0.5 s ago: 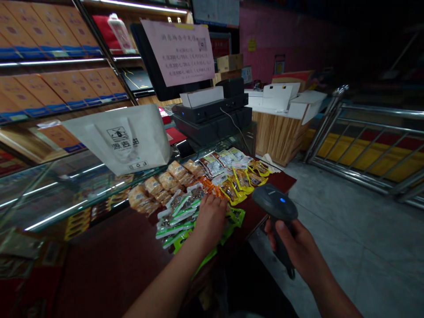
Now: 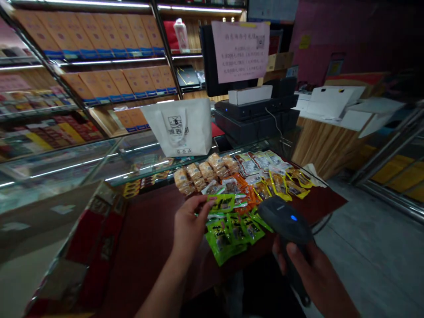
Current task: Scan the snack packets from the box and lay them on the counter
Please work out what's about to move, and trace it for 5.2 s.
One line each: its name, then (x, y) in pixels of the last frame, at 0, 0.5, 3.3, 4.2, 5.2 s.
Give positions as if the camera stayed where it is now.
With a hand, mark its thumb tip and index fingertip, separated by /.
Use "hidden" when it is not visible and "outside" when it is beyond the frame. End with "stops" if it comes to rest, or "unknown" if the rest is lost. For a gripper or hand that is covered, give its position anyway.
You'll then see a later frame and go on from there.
handheld barcode scanner: (286, 225) (224, 237) (313, 226) (313, 219) (268, 229)
green snack packet: (221, 203) (184, 211) hidden hidden hidden
green snack packet: hidden (264, 219) (264, 219) (274, 214) (229, 236)
left hand: (213, 202)/(214, 201) (171, 217)/(172, 212) (241, 226)/(247, 228) (261, 219)/(270, 214) (224, 246)/(218, 240)
right hand: (284, 239)/(276, 249) (222, 262)/(224, 265) (309, 237)/(301, 245) (304, 225)/(299, 230) (245, 245)/(252, 250)

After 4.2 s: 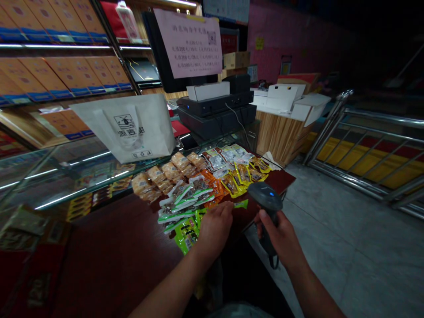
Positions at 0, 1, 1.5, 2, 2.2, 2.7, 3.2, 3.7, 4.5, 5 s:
handheld barcode scanner: (266, 201) (227, 220) (203, 235) (194, 240) (196, 238) (197, 239) (207, 237) (219, 227) (239, 211) (250, 213)
green snack packet: (238, 205) (191, 237) (141, 220) (145, 218) (152, 219) (151, 216) (70, 235) outside hidden hidden
left hand: (228, 212)/(235, 206) (185, 249)/(182, 244) (136, 233)/(130, 239) (139, 232)/(136, 235) (141, 232)/(138, 234) (141, 231)/(141, 232) (36, 261)/(40, 260) outside (66, 234)/(76, 226) (207, 235)/(203, 218)
right hand: (259, 209)/(258, 214) (207, 241)/(215, 244) (194, 261)/(200, 261) (187, 266)/(196, 266) (187, 265)/(196, 263) (189, 265)/(199, 266) (197, 262)/(205, 268) unknown

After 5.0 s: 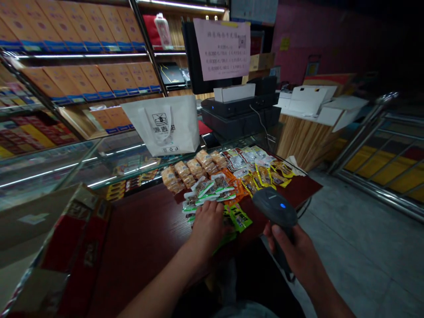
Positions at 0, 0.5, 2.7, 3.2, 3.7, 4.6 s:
handheld barcode scanner: (276, 212) (272, 212) hidden hidden hidden (267, 218)
green snack packet: (227, 219) (227, 218) outside (36, 249) hidden hidden
green snack packet: hidden hidden (208, 239) (208, 239) (208, 239) (207, 224)
left hand: (228, 229)/(224, 212) (225, 223)/(227, 212) outside (35, 214)/(31, 210) (171, 231)/(176, 231) (207, 228)/(198, 230)

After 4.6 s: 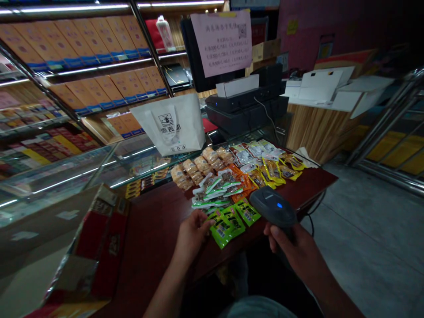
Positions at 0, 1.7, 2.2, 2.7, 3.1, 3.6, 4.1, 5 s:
handheld barcode scanner: (274, 210) hidden hidden hidden (278, 201) (294, 201) (290, 201) (253, 220)
green snack packet: (215, 217) (14, 200) (76, 227) hidden hidden hidden hidden hidden
green snack packet: (247, 211) (247, 211) (247, 211) (247, 211) (247, 211) (247, 211) (258, 213) (207, 196)
left hand: (215, 221)/(206, 223) (13, 216)/outside (67, 214)/(74, 215) (54, 197)/(51, 195) (216, 218)/(222, 219) (252, 217)/(245, 204) (253, 216)/(246, 202) (197, 203)/(196, 203)

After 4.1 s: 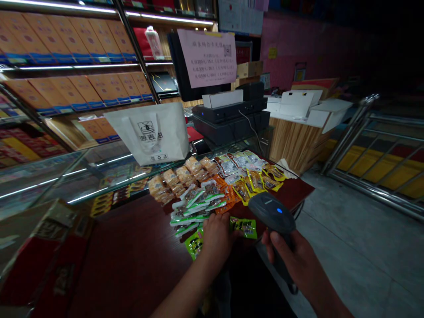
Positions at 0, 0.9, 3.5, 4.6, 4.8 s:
handheld barcode scanner: (273, 217) (236, 241) (249, 223) (236, 240) (219, 255)
green snack packet: (243, 228) (189, 212) hidden hidden hidden
green snack packet: (195, 246) (195, 246) (195, 246) (177, 237) (175, 233)
left hand: (237, 233)/(231, 218) (175, 223)/(175, 223) unknown
right hand: (268, 230)/(265, 240) (233, 264)/(234, 272) (243, 239)/(243, 249) (230, 262)/(232, 270) (213, 280)/(220, 282)

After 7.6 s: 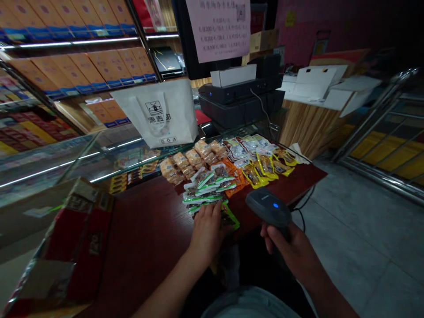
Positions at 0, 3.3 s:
handheld barcode scanner: (269, 210) (221, 224)
left hand: (227, 227)/(223, 204) (61, 180)/(66, 177)
right hand: (265, 224)/(264, 233) (218, 236)/(222, 246)

